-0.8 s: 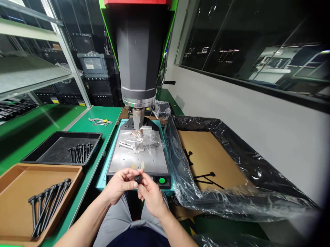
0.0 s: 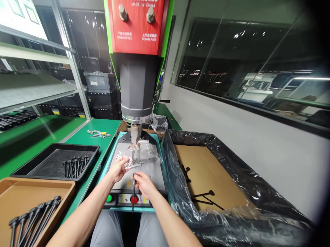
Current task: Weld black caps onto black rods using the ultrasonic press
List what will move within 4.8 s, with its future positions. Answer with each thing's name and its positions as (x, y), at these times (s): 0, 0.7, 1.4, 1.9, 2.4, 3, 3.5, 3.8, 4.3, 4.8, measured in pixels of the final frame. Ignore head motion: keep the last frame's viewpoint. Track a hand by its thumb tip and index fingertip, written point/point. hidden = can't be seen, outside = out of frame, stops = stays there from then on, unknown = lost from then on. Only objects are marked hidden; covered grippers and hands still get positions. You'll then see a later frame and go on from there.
black rod with round head: (134, 193) (134, 154) (133, 155) stops
left hand: (129, 159)/(127, 160) (127, 150)/(126, 150) (128, 152)/(126, 154) (127, 153)/(125, 155) (108, 180)/(109, 185) (112, 195)/(110, 203) (118, 189)/(118, 195) (123, 164)/(121, 163) (127, 155)/(124, 157) (126, 153)/(125, 155)
right hand: (134, 174)/(134, 173) (133, 147)/(135, 144) (140, 148)/(139, 146) (141, 168)/(140, 166) (157, 192)/(157, 197) (156, 199)/(155, 203) (145, 199)/(144, 203) (139, 176)/(138, 172) (137, 154)/(140, 146) (134, 149)/(134, 146)

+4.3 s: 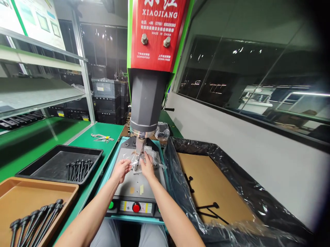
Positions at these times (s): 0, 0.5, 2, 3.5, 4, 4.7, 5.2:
black rod with round head: (138, 162) (138, 162) (125, 199) hidden hidden hidden hidden
black rod with round head: hidden hidden hidden hidden hidden (154, 207) (134, 213)
small black cap: hidden hidden hidden hidden hidden (110, 203) (128, 209)
left hand: (132, 160)/(129, 161) (131, 158)/(130, 159) (122, 212)/(125, 213) unknown
right hand: (142, 159)/(144, 152) (138, 154)/(138, 151) (128, 192)/(129, 185) unknown

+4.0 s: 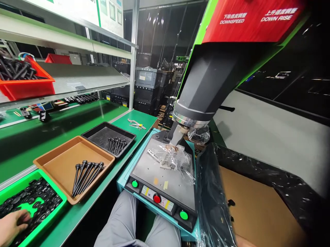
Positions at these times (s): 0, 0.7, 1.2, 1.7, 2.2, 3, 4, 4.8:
black rod with round head: hidden (184, 209) (161, 204) (159, 202) (167, 218) (169, 165) (171, 155) (170, 154)
small black cap: hidden (140, 183) (155, 196) (157, 195) (161, 195) (171, 157) hidden hidden

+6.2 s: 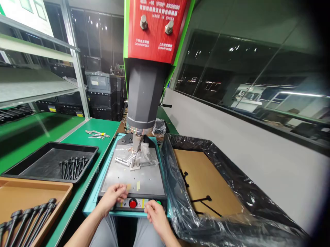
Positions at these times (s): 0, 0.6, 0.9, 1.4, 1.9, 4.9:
black rod with round head: (136, 156) (136, 156) (136, 156) (137, 153) (135, 169) hidden
small black cap: hidden hidden hidden (137, 149) (137, 160) hidden
left hand: (127, 186)/(127, 189) (130, 160)/(129, 160) (129, 160)/(128, 160) (130, 155)/(130, 155) (130, 155)/(128, 156) (39, 242)/outside
right hand: (146, 202)/(145, 208) (135, 164)/(137, 155) (149, 160)/(154, 155) (136, 151)/(138, 146) (136, 163)/(136, 160) unknown

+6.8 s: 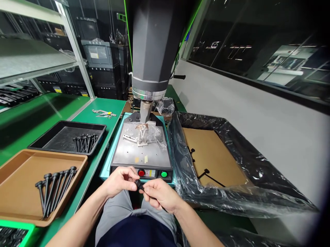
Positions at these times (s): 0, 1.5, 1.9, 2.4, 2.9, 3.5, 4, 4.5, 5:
black rod with round head: (144, 190) (146, 133) (143, 132) stops
small black cap: (138, 183) hidden (144, 126) hidden hidden hidden hidden hidden hidden
left hand: (137, 188)/(138, 179) (140, 136)/(138, 136) (141, 133)/(138, 134) (140, 135)/(137, 135) (139, 140)/(136, 139) (132, 162)/(128, 167) (125, 169)/(122, 177) (127, 174)/(122, 181) (139, 149)/(140, 151)
right hand: (143, 186)/(144, 196) (145, 133)/(144, 128) (142, 126)/(143, 123) (145, 126)/(145, 123) (146, 141)/(145, 137) (160, 171)/(160, 176) (164, 174)/(160, 177) (160, 178)/(158, 183) (148, 174)/(146, 175)

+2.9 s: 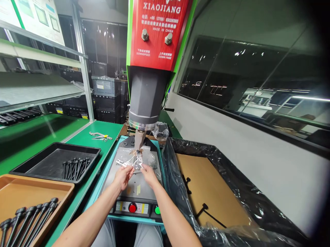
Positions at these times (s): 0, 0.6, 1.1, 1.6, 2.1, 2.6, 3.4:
left hand: (133, 166)/(129, 166) (123, 193)/(118, 200) (114, 202)/(109, 212) (115, 209)/(109, 218) (132, 177)/(132, 179) (132, 163)/(131, 164) (132, 157)/(131, 158)
right hand: (139, 168)/(139, 164) (153, 206)/(153, 213) (157, 210)/(153, 214) (153, 216)/(151, 222) (140, 210)/(137, 211) (135, 172)/(134, 163) (138, 153)/(138, 151)

